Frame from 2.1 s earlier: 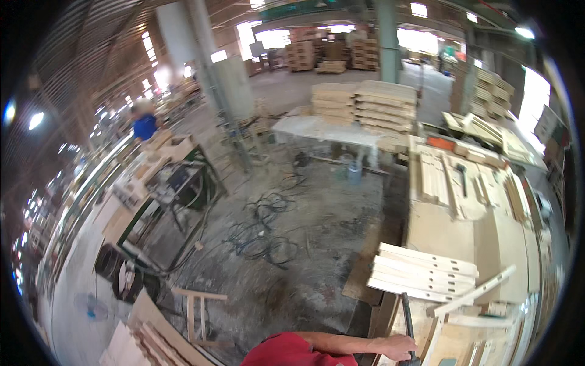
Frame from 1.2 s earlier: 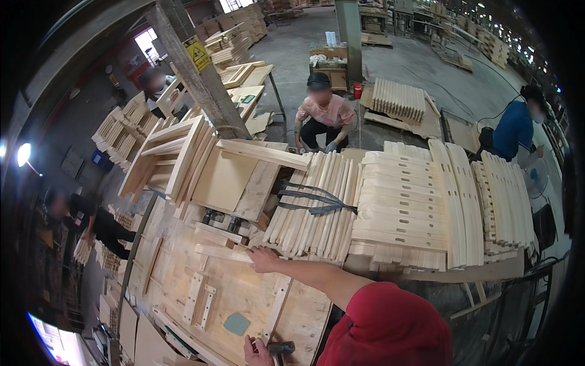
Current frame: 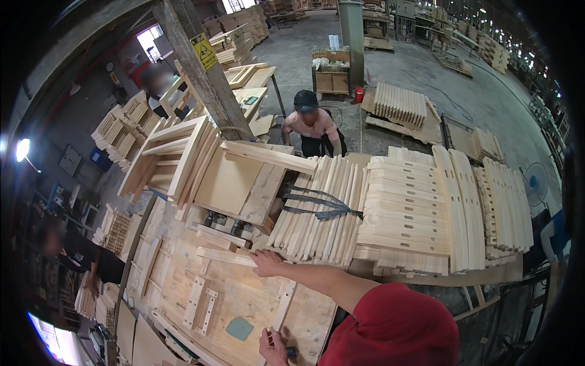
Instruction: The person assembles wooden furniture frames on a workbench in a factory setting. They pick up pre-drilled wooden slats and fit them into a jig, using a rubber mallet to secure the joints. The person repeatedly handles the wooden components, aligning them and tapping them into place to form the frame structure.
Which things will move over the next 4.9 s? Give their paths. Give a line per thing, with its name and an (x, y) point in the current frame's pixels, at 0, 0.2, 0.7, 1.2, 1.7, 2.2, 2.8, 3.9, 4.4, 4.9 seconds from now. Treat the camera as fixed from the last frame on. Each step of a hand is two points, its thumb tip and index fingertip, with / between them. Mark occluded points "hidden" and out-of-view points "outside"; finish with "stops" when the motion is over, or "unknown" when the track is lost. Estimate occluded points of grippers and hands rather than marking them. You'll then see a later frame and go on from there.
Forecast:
thick wooden post with mortises: hidden hidden hidden hidden hidden (332, 131) (332, 131) (262, 155) (252, 184) (259, 172)
left hand: (274, 333)/(265, 329) (274, 334)/(265, 330) (276, 333)/(267, 328) (279, 333)/(270, 328) (281, 329)/(272, 324) (282, 327)/(273, 322) (281, 327)/(270, 323) (291, 320)/(278, 315) (298, 348)/(286, 347) (288, 330)/(275, 329)
right hand: (254, 270)/(252, 255) (254, 270)/(252, 256) (255, 270)/(252, 255) (254, 270)/(251, 255) (254, 271)/(251, 255) (254, 271)/(250, 256) (258, 262)/(252, 255) (252, 159)/(249, 141) (232, 184)/(243, 175) (266, 165)/(267, 165)

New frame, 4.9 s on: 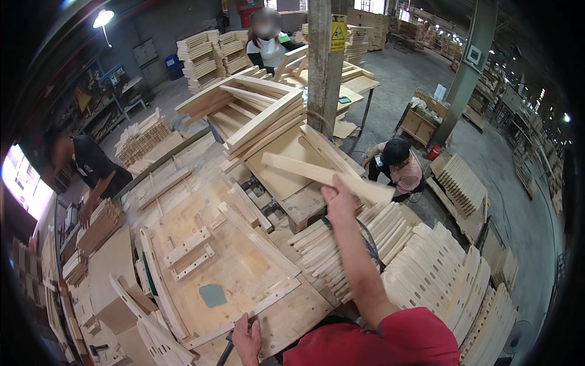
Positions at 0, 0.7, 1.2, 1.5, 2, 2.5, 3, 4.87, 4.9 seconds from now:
thick curved wooden post: (260, 240) (260, 240) (260, 240) (260, 240) (256, 238) (258, 236) (264, 235) (256, 226) (256, 226)
thick wooden post with mortises: (329, 178) (311, 178) (305, 176) (312, 167) (294, 178) (294, 178) (294, 178) hidden hidden
left hand: (255, 324)/(244, 316) (251, 341)/(239, 333) (257, 338)/(246, 330) (244, 337)/(232, 331) (179, 311)/(169, 310) (179, 315)/(173, 314) (179, 306)/(173, 304) (167, 319)/(160, 322) (165, 321)/(157, 325)
right hand: (335, 174)/(334, 173) (315, 173)/(319, 167) (308, 173)/(323, 155) (317, 173)/(330, 150) (279, 239)/(282, 227) (269, 248)/(279, 240) (275, 246)/(281, 234) (208, 186)/(202, 169) (206, 186)/(199, 170)

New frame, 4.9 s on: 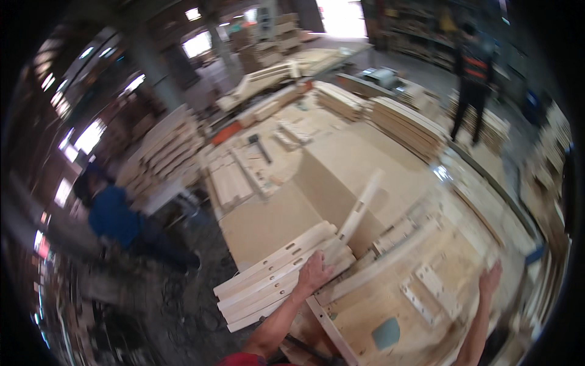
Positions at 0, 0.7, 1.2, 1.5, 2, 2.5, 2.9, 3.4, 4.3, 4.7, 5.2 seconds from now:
curved wooden rail with drilled holes: (478, 214) (478, 204) (510, 198) (495, 200) (334, 324) (303, 353) (322, 342) (305, 333) (311, 342) stops
left hand: (333, 268)/(323, 253) (368, 329)/(367, 322) (365, 342)/(364, 336) (342, 353)/(338, 346) (294, 356)/(290, 352) (288, 364)/(285, 358) (108, 338)/(103, 338) (75, 344)/(63, 342) (70, 340)/(61, 337) (68, 339)/(59, 336) (68, 319)/(57, 315)
right hand: (488, 268)/(502, 254) (486, 224)/(493, 209) (513, 231)/(525, 210) (499, 238)/(511, 203) (366, 332)/(393, 301) (331, 362)/(349, 339) (341, 353)/(354, 333) (333, 344)/(341, 324) (337, 351)/(342, 333) (336, 350)/(342, 331) (346, 351)/(355, 331)

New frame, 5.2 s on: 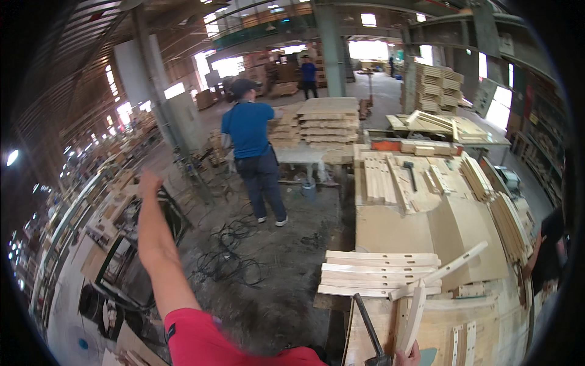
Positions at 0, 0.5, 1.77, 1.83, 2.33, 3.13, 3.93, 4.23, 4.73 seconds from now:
curved wooden rail with drilled holes: (414, 320) (416, 323) (425, 329) (417, 322) (420, 324) (420, 324) (417, 334) (412, 324) (410, 323)
left hand: (188, 162)/(176, 149) (179, 163)/(166, 151) (191, 163)/(180, 153) (174, 170)/(162, 161) (166, 176)/(155, 167) (317, 328)/(315, 320) (317, 339)/(310, 335) stops
right hand: (404, 354)/(417, 345) (401, 354)/(416, 346) (404, 355)/(421, 348) (401, 353)/(417, 344) (401, 353)/(418, 346) (403, 354)/(411, 343) (397, 360)/(411, 355) (394, 354)/(409, 347) (391, 351)/(406, 343)

